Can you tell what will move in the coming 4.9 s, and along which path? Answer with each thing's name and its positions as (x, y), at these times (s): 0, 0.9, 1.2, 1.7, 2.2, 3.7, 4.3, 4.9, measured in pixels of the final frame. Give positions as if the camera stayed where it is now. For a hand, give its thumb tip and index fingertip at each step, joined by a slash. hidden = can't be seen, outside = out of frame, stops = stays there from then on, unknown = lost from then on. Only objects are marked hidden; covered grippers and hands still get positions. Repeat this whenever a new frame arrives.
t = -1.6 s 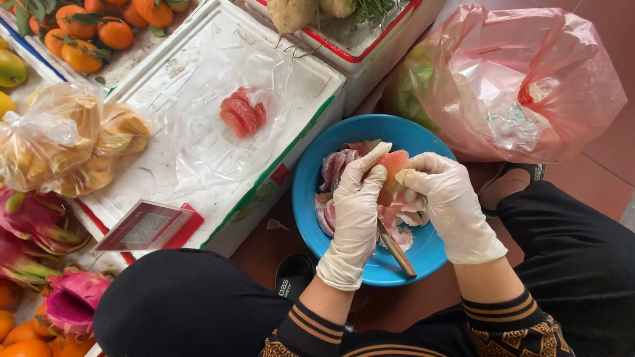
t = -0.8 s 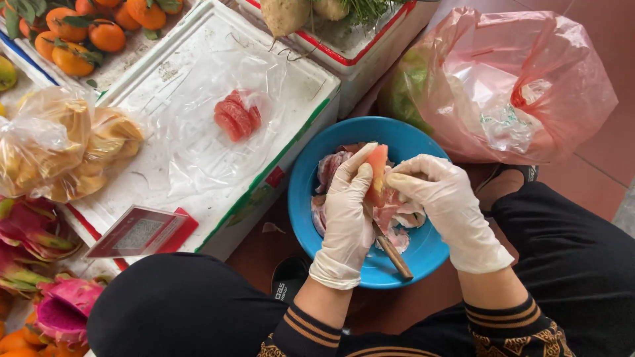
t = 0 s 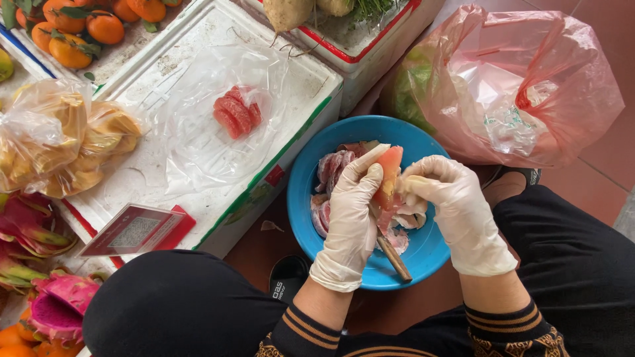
right hand: (405, 186)/(399, 178) (402, 189)/(402, 180) (402, 192)/(401, 184) (405, 194)/(404, 187) (400, 194)/(399, 188) (393, 184)/(399, 176) (405, 184)/(407, 176) (402, 194)/(395, 182)

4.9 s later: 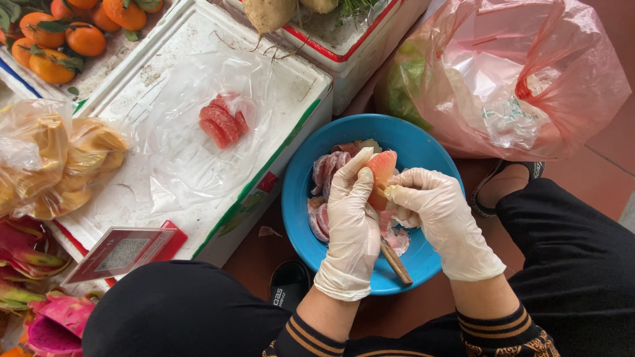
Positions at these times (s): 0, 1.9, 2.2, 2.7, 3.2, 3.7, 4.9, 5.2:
peeled pink pomelo segment: (381, 176) (385, 159) (384, 159) (385, 171) (384, 171) (373, 171) (393, 177) (389, 177)
left hand: (365, 169)/(359, 152) (379, 167)/(387, 164) (367, 155)/(360, 134) (363, 161)/(364, 137) (365, 162)/(368, 138) (358, 164)/(359, 143) (372, 167)/(373, 145) (369, 169)/(371, 148)
right hand: (395, 195)/(387, 183) (385, 172)/(388, 177) (425, 179)/(418, 166) (394, 198)/(390, 185) (397, 194)/(392, 178) (415, 192)/(411, 175) (396, 203)/(392, 196) (394, 202)/(391, 197)

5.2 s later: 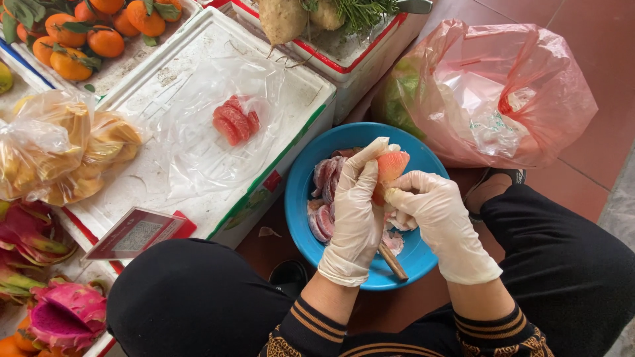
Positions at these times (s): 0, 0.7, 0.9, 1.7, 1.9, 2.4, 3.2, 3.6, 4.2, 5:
peeled pink pomelo segment: (390, 172) (372, 169) (358, 167) (356, 172) (354, 177) (352, 169) (337, 166) (341, 167) (336, 163) (358, 166)
wooden-handled knife: (385, 253) (385, 253) (385, 253) (385, 253) (384, 255) (382, 261) (393, 227) (403, 234) (375, 236) (371, 222)
left hand: (372, 162)/(374, 143) (359, 158)/(361, 139) (344, 159)/(349, 140) (330, 157)/(358, 142) (334, 160)/(356, 145) (327, 147)/(345, 130) (308, 144)/(329, 124) (313, 145)/(335, 133) (305, 144)/(329, 124) (329, 148)/(351, 129)
right hand: (393, 197)/(390, 193) (395, 200)/(389, 183) (417, 181)/(417, 165) (392, 214)/(386, 216) (388, 216)/(383, 213) (380, 220)/(376, 202) (409, 226)/(387, 188) (411, 256)/(401, 200) (384, 264)/(379, 219) (384, 248)/(381, 186)

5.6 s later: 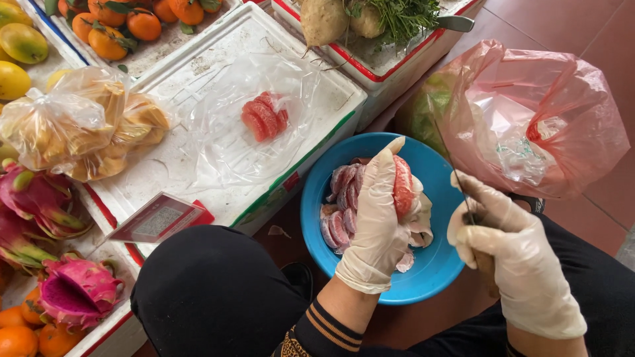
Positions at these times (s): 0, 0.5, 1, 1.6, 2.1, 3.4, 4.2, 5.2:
peeled pink pomelo segment: (402, 186) (392, 179) (416, 199) (407, 188) (400, 185) (436, 229) (404, 202) (334, 184)
wooden-handled knife: (470, 213) (428, 238) (429, 213) (461, 237) (438, 248) (495, 241) (508, 191) (385, 261)
left hand: (383, 156)/(399, 140) (373, 156)/(395, 137) (413, 164)/(429, 145) (398, 158)/(418, 137) (397, 159)/(413, 133) (456, 191)/(480, 174) (410, 174)/(439, 158) (308, 165)/(312, 140)
right hand: (464, 239)/(450, 177) (426, 270)/(435, 203) (422, 250)/(429, 187) (460, 272)/(469, 188) (433, 286)/(445, 210) (507, 257)/(461, 249) (503, 204)/(505, 206) (374, 189)/(372, 173)

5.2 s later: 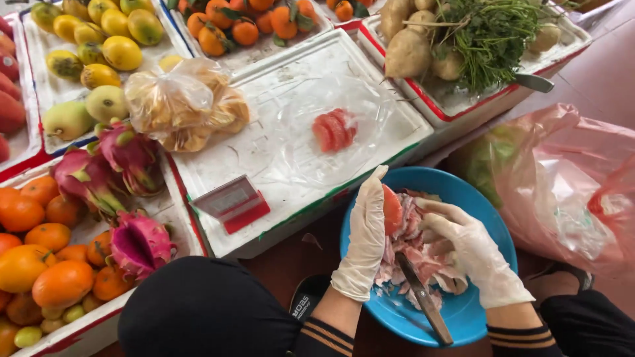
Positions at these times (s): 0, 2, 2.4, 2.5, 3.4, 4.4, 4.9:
peeled pink pomelo segment: (390, 209) (323, 147) stops
wooden-handled knife: (423, 297) hidden (417, 287) (432, 288) (436, 273) (442, 280) (445, 281)
pomelo segment with pale membrane: hidden hidden hidden hidden (381, 250) (425, 211) (429, 215)
right hand: (426, 223)/(426, 208) (401, 249)/(423, 214) (420, 293)/(425, 273) (429, 292)/(433, 270) (441, 275)/(445, 257) (439, 303)/(458, 255) (442, 297)/(457, 252)

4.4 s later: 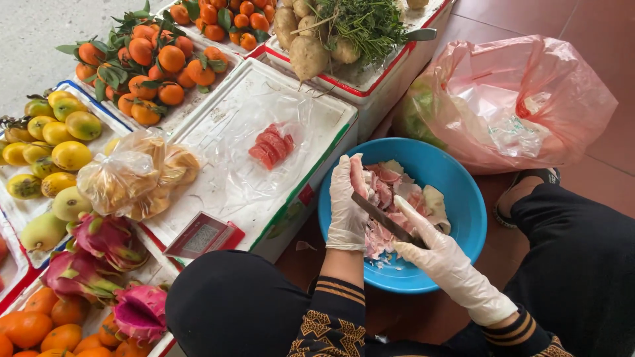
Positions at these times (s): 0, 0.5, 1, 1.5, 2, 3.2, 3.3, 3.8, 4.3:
wooden-handled knife: (397, 230) (399, 229) (397, 212) (417, 200) (437, 182) hidden hidden hidden hidden
pomelo segment with pale membrane: (358, 177) (361, 178) (387, 184) (394, 197) (396, 194) (397, 190) (393, 193) (405, 191) (410, 192)
left hand: (341, 162)/(357, 158) (347, 159)/(359, 158) (382, 161)/(380, 170) (399, 167)/(397, 175) (396, 171)/(413, 172) (390, 164)/(411, 167) (386, 166)/(402, 170) (412, 179)/(410, 172) (406, 182)/(406, 182)
right hand: (396, 251)/(399, 202) (396, 245)/(399, 200) (390, 224)/(396, 182) (422, 197)/(409, 180) (444, 178)/(422, 160) unknown

